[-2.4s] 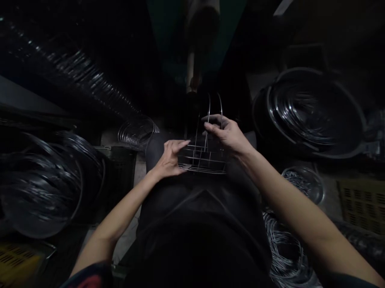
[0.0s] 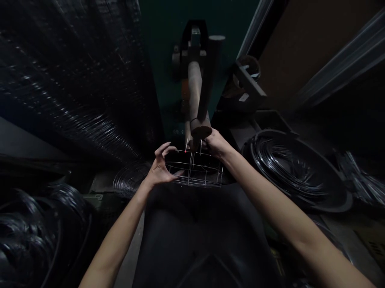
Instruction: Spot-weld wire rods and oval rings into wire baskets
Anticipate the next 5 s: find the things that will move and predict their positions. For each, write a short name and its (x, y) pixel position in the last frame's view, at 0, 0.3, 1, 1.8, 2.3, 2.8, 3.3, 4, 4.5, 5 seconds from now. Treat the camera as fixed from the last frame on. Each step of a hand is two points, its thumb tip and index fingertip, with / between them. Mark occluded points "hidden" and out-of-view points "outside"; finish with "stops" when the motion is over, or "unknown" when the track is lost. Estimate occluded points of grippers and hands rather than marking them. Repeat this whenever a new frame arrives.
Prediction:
round wire basket: (194, 169) (191, 168) (189, 167) (212, 241) (211, 232) (209, 224) (211, 223) (208, 224) (212, 216) (207, 179)
pair of curved wire hoops: (199, 150) (195, 150) (191, 147) (214, 187) (216, 181) (213, 188) (211, 180) (221, 181) (213, 175) (209, 149)
left hand: (185, 172)/(170, 143) (183, 171)/(166, 143) (178, 168)/(165, 141) (192, 227)/(190, 207) (238, 210)/(240, 202) (223, 201)/(220, 192) (225, 188)/(225, 192) (210, 188)/(212, 178) (199, 221)/(192, 199) (196, 185)/(185, 164)
right hand: (194, 129)/(198, 129) (190, 130)/(195, 129) (190, 128)/(192, 129) (226, 224)/(222, 211) (202, 162)/(198, 161) (202, 166)/(197, 162) (202, 164)/(198, 163) (214, 206)/(212, 208) (204, 184)/(206, 179) (199, 142)/(205, 140)

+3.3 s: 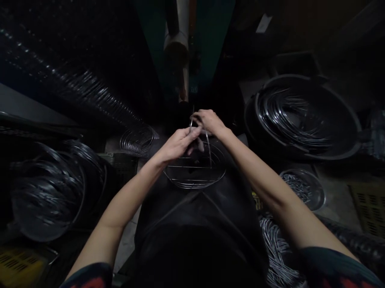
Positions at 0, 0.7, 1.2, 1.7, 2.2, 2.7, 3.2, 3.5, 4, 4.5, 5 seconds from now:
round wire basket: (196, 165) (190, 163) (196, 159) (191, 125) (186, 118) (186, 118) (182, 117) (179, 117) (177, 116) (185, 133) (183, 130)
pair of curved wire hoops: (199, 130) (204, 126) (198, 122) (195, 94) (188, 95) (188, 96) (183, 94) (180, 97) (178, 95) (198, 97) (203, 117)
left hand: (202, 127)/(207, 136) (191, 131)/(197, 126) (187, 165)/(177, 145) (183, 134)/(165, 109) (179, 126)/(160, 98) (180, 122)/(159, 90) (174, 123)/(149, 92) (169, 120)/(144, 89) (168, 119)/(143, 88) (170, 150)/(167, 118) (181, 133)/(185, 144)
right hand: (193, 117)/(190, 118) (195, 148)/(195, 152) (188, 131)/(193, 128) (182, 84)/(191, 84) (176, 74)/(190, 76) (178, 75)/(188, 76) (175, 66)/(187, 74) (174, 69)/(184, 71) (171, 72)/(178, 72) (197, 84)/(201, 94) (223, 118)/(214, 107)

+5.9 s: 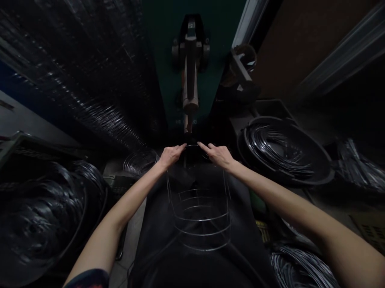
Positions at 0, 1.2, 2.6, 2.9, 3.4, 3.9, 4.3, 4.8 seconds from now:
round wire basket: (200, 218) (204, 221) (205, 211) (208, 191) (175, 169) (182, 157) (175, 157) (174, 158)
pair of curved wire hoops: (192, 146) (190, 132) (199, 135) (219, 111) (205, 137) (206, 143) (199, 144) (198, 140)
short wire rod: hidden hidden hidden hidden hidden hidden (248, 177) (199, 142)
left hand: (182, 149)/(185, 145) (180, 135)/(181, 133) (177, 138)/(178, 136) (167, 170)/(177, 178) (157, 162)/(164, 166) (175, 150)/(170, 149) (167, 151)/(162, 147) (163, 149)/(160, 146)
right hand: (210, 150)/(199, 142) (208, 136)/(197, 129) (218, 143)/(217, 147) (245, 132)/(236, 136) (294, 193)/(293, 192) unknown

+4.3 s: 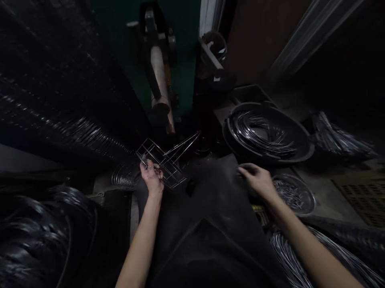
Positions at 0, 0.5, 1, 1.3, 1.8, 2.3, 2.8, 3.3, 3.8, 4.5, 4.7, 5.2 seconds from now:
round wire basket: (161, 163) (159, 164) (156, 163) (156, 163) (153, 162) (155, 161) (150, 160) (173, 166) (164, 178) (159, 169) (156, 168) (152, 170)
pair of curved wire hoops: (183, 145) (182, 142) (176, 140) (175, 139) (171, 139) (174, 137) (169, 137) (188, 171) (181, 142) (184, 147) (183, 143) (176, 143)
short wire rod: (238, 170) (182, 144) (177, 141) (175, 139) (174, 138) (178, 138) (173, 137) hidden hidden hidden hidden hidden
short wire rod: hidden hidden hidden hidden hidden hidden hidden hidden hidden hidden (226, 161) (183, 144)
left hand: (150, 159)/(146, 155) (144, 158)/(143, 155) (150, 156)/(136, 154) (147, 153)/(135, 152) (144, 150)/(133, 149) (139, 149)/(135, 149) (136, 147)/(131, 147) (177, 198)/(172, 187) (154, 174)/(160, 175) (159, 177)/(150, 168) (156, 176)/(148, 167) (148, 178)/(142, 169)
right hand: (240, 169)/(241, 170) (181, 144)/(185, 145) (176, 143)/(181, 143) (174, 140)/(179, 141) (173, 138)/(176, 139) (179, 139)/(182, 141) (175, 149)/(179, 151) (173, 160)/(173, 162) (218, 186)/(213, 181) (279, 186)/(279, 187) (228, 161)/(228, 162) (182, 146)/(185, 146)

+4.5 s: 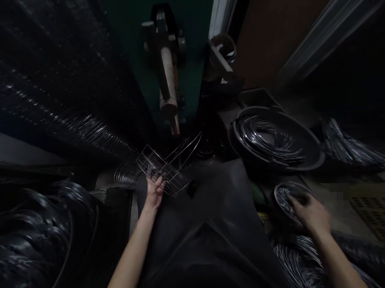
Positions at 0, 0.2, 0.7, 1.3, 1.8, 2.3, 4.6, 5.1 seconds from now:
pair of curved wire hoops: (187, 148) (186, 144) (179, 144) (176, 144) (175, 143) (174, 143) hidden hidden
short wire rod: hidden (230, 164) (186, 145) (179, 140) (177, 138) (177, 138) hidden hidden
round wire basket: (128, 174) (128, 174) (128, 174) (128, 174) (128, 174) (128, 174) (125, 181) (146, 184)
left hand: (161, 177)/(152, 168) (158, 177)/(150, 167) (150, 178)/(144, 168) (148, 176)/(145, 166) (147, 172)/(145, 166) (144, 169)/(145, 167) (124, 198)/(124, 198) unknown
right hand: (284, 191)/(284, 192) (232, 164)/(232, 164) (186, 147)/(188, 147) (179, 141)/(183, 143) (177, 139)/(181, 141) (177, 137)/(179, 138) (216, 192)/(217, 183) (238, 168)/(239, 161)

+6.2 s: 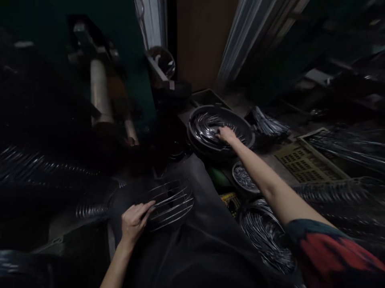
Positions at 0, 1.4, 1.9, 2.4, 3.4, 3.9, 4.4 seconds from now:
round wire basket: (165, 205) (163, 210) (163, 210) (161, 210) (141, 175) (135, 169) (134, 166)
pair of curved wire hoops: (214, 130) (150, 159) (151, 161) (151, 170) (139, 152) (136, 151) (135, 148)
left hand: (152, 212)/(154, 205) (155, 172)/(157, 176) (152, 173)/(155, 177) (157, 223)/(147, 195) (144, 183)/(114, 163) (139, 177)/(107, 155) (139, 174)/(106, 150)
right hand: (217, 134)/(219, 131) (150, 162)/(152, 163) (150, 156)/(151, 153) (141, 172)/(148, 177) (121, 139)/(132, 140) (118, 135)/(130, 135) (119, 135)/(131, 133)

